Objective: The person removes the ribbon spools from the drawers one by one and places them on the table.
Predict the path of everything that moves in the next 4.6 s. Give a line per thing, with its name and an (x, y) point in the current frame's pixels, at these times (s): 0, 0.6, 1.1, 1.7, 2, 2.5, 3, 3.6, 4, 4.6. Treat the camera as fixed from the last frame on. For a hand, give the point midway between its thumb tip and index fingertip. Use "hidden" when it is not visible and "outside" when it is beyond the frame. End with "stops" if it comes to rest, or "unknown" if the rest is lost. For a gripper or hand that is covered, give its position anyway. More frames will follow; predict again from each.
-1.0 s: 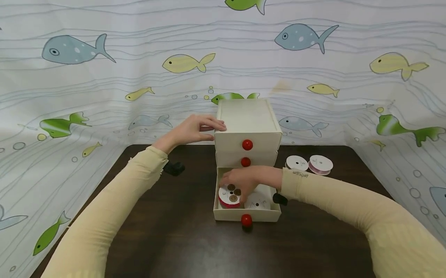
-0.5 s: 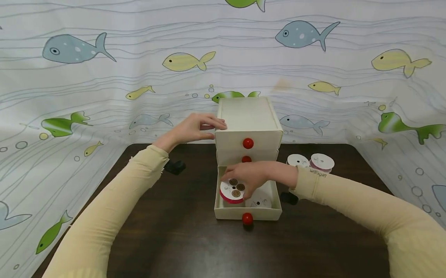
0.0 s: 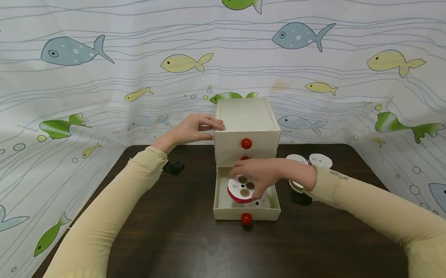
red ribbon spool with brown circles: (242, 188) (260, 184) (286, 169) (316, 167) (329, 172) (333, 181) (330, 184) stops
right hand: (237, 191) (254, 186) (282, 171) (312, 169) (324, 174) (328, 182) (326, 185) (326, 185) (321, 177) (281, 180)

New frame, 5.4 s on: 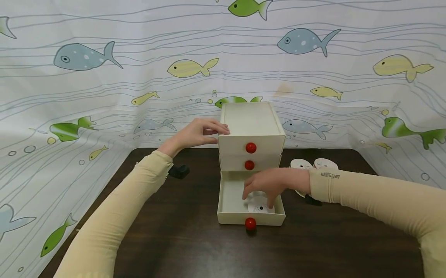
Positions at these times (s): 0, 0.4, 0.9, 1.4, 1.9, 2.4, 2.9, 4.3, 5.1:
white spool with pale ribbon: (261, 206) (261, 206) (255, 204) (246, 201) (245, 201) (242, 199) (241, 198) (295, 182) (317, 203)
right hand: (253, 207) (246, 209) (238, 203) (233, 200) (240, 210) (237, 209) (233, 206) (287, 186) (309, 206)

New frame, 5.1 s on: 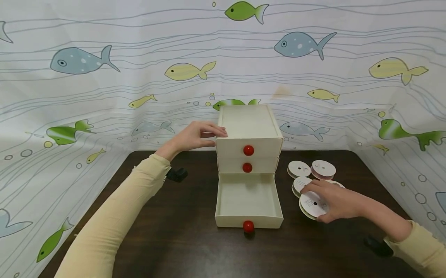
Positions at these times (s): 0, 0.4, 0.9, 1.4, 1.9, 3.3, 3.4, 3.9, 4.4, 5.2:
white spool with pale ribbon: (314, 205) (315, 211) (316, 219) (315, 217) stops
cream drawer with red knob: (249, 206) (249, 206) (249, 206) (249, 206) (249, 206) (249, 205) (248, 205) (248, 202) (248, 195) (247, 184)
right hand: (307, 208) (307, 213) (309, 222) (308, 221) (297, 210) (246, 231) (246, 231) (247, 222) (245, 209) (245, 190)

